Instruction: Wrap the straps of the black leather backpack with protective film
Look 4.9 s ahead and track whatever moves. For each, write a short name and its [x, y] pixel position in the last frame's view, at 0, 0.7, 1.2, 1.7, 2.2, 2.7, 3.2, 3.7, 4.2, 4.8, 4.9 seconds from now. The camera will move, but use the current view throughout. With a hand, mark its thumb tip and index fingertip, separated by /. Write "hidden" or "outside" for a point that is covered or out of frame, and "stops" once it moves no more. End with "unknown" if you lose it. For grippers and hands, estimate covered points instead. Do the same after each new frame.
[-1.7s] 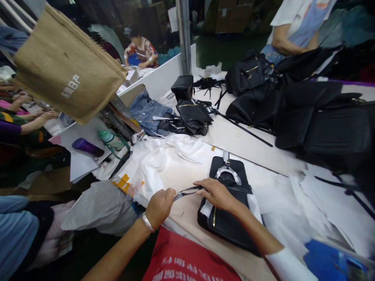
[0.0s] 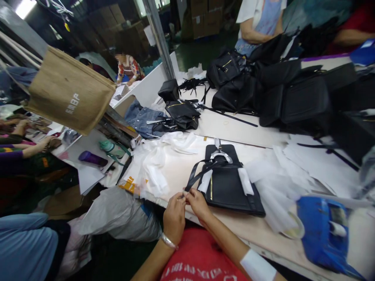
black leather backpack: [229, 184] [228, 185] [230, 183] [230, 182] [231, 182] [230, 183] [230, 184] [230, 181] [232, 176] stops
clear protective film sleeve: [185, 196] [178, 209] [179, 207] [181, 193] [176, 205] [174, 207] [181, 201] [182, 199] [185, 195] [188, 194] [188, 193]
left hand: [184, 204]/[188, 199] [186, 201]/[190, 200] [182, 198]/[188, 200] [177, 199]/[179, 200] [170, 208]/[175, 221] [171, 212]/[173, 217] [182, 197]/[182, 197] [181, 194]/[183, 192] [188, 186]/[187, 191] stops
right hand: [184, 191]/[183, 191] [187, 191]/[184, 188] [188, 188]/[184, 185] [187, 187]/[186, 184] [186, 189]/[185, 187] [185, 190]/[185, 188] [190, 193]/[187, 190] [189, 191]/[189, 187] [193, 186]/[194, 186] [197, 178]/[196, 180] [198, 178]/[196, 181]

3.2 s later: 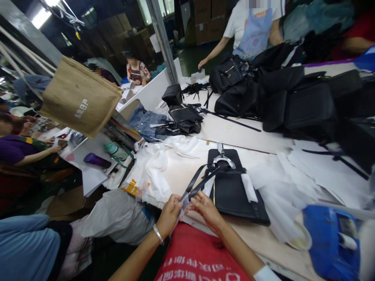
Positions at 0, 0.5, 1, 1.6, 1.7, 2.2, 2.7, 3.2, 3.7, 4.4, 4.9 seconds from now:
black leather backpack: [232, 190] [233, 187] [234, 182] [235, 183] [235, 183] [235, 185] [237, 186] [238, 186] [240, 186] [234, 187] [219, 185]
clear protective film sleeve: [183, 207] [184, 205] [187, 201] [190, 200] [190, 199] [191, 200] [194, 201] [196, 212] [201, 212] [194, 204] [182, 205]
left hand: [184, 202]/[184, 203] [183, 200]/[185, 197] [190, 192]/[190, 196] [190, 193]/[190, 196] [190, 192]/[190, 196] [188, 197]/[189, 199] [192, 200]/[195, 201] [195, 207]/[197, 211] [198, 208]/[200, 211] [195, 196]/[194, 195] [186, 193]/[185, 196]
right hand: [192, 199]/[189, 196] [191, 197]/[191, 193] [195, 192]/[196, 192] [199, 183]/[198, 186] [200, 184]/[198, 187] [200, 187]/[199, 189] [201, 193]/[200, 189] [200, 202]/[199, 189] [199, 200]/[199, 196] [200, 197]/[200, 190] [191, 197]/[194, 192]

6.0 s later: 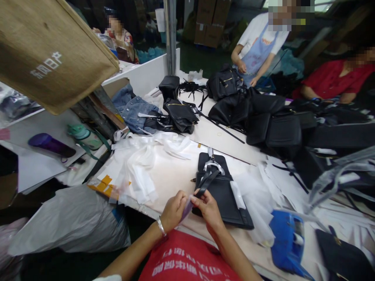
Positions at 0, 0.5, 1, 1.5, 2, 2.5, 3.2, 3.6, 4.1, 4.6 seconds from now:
black leather backpack: [222, 194] [220, 192] [219, 192] [230, 190] [228, 189] [228, 190] [229, 185] [229, 184] [227, 186] [226, 187]
clear protective film sleeve: [187, 208] [185, 207] [179, 199] [192, 192] [193, 178] [202, 174] [209, 171] [210, 169] [209, 169] [212, 169]
left hand: [188, 199]/[189, 203] [187, 197]/[186, 199] [178, 193]/[178, 196] [190, 186]/[189, 189] [193, 172]/[192, 176] [201, 170]/[200, 171] [208, 167]/[207, 169] [209, 164]/[208, 167] [207, 165]/[207, 167] [211, 164]/[209, 165]
right hand: [193, 198]/[195, 193] [190, 196]/[193, 192] [199, 185]/[198, 184] [200, 191]/[198, 195] [206, 170]/[205, 171] [207, 170]/[205, 171] [218, 162]/[217, 163] [217, 162]/[215, 162] [224, 166]/[219, 162] [224, 170]/[217, 167]

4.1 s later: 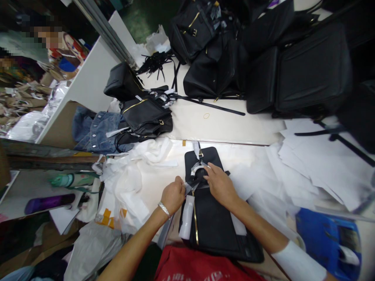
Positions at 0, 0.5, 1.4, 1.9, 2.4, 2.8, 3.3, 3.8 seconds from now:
clear protective film sleeve: [187, 189] [193, 186] [175, 218] [176, 217] [176, 216] [176, 216] [178, 213] [172, 215]
left hand: [184, 185]/[184, 186] [189, 180]/[189, 180] [192, 180]/[192, 179] [194, 178]/[193, 178] [199, 176]/[198, 175] [204, 176]/[203, 176] [206, 178]/[206, 182] [203, 177]/[200, 185]
right hand: [205, 179]/[200, 172] [208, 184]/[201, 179] [204, 179]/[197, 170] [209, 178]/[201, 173] [213, 178]/[207, 180] [213, 178]/[207, 175] [195, 197]/[197, 190] [176, 203]/[179, 202]

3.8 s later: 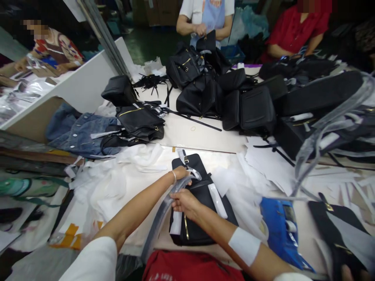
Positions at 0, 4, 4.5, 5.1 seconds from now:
black leather backpack: [198, 203] [325, 117] stops
clear protective film sleeve: [161, 215] [333, 86] stops
black leather backpack: [141, 122] hidden [179, 223] [188, 228]

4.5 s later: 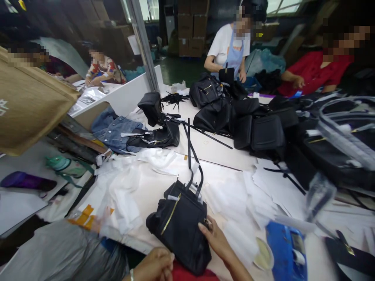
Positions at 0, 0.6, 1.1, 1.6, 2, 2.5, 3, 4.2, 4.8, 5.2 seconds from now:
black leather backpack: [182, 226] [187, 235] [189, 222] [185, 212] [176, 217] [175, 231] [176, 233] [188, 226] [199, 230] [192, 234]
left hand: [176, 252]/[172, 265] [166, 214]/[171, 209] [171, 228]/[167, 204] [171, 224]/[169, 202] [174, 220]/[171, 199] [136, 218]/[151, 227] [134, 233]/[142, 235] [166, 182]/[166, 182] [155, 214]/[155, 211] [148, 209]/[153, 200]
right hand: [203, 224]/[205, 215] [208, 236]/[210, 218] [198, 180]/[199, 182] [190, 172]/[189, 171] [187, 141]/[189, 135] [153, 217]/[147, 210] [163, 200]/[154, 193] [146, 242]/[152, 231] [154, 241]/[159, 232] [150, 238]/[154, 229]

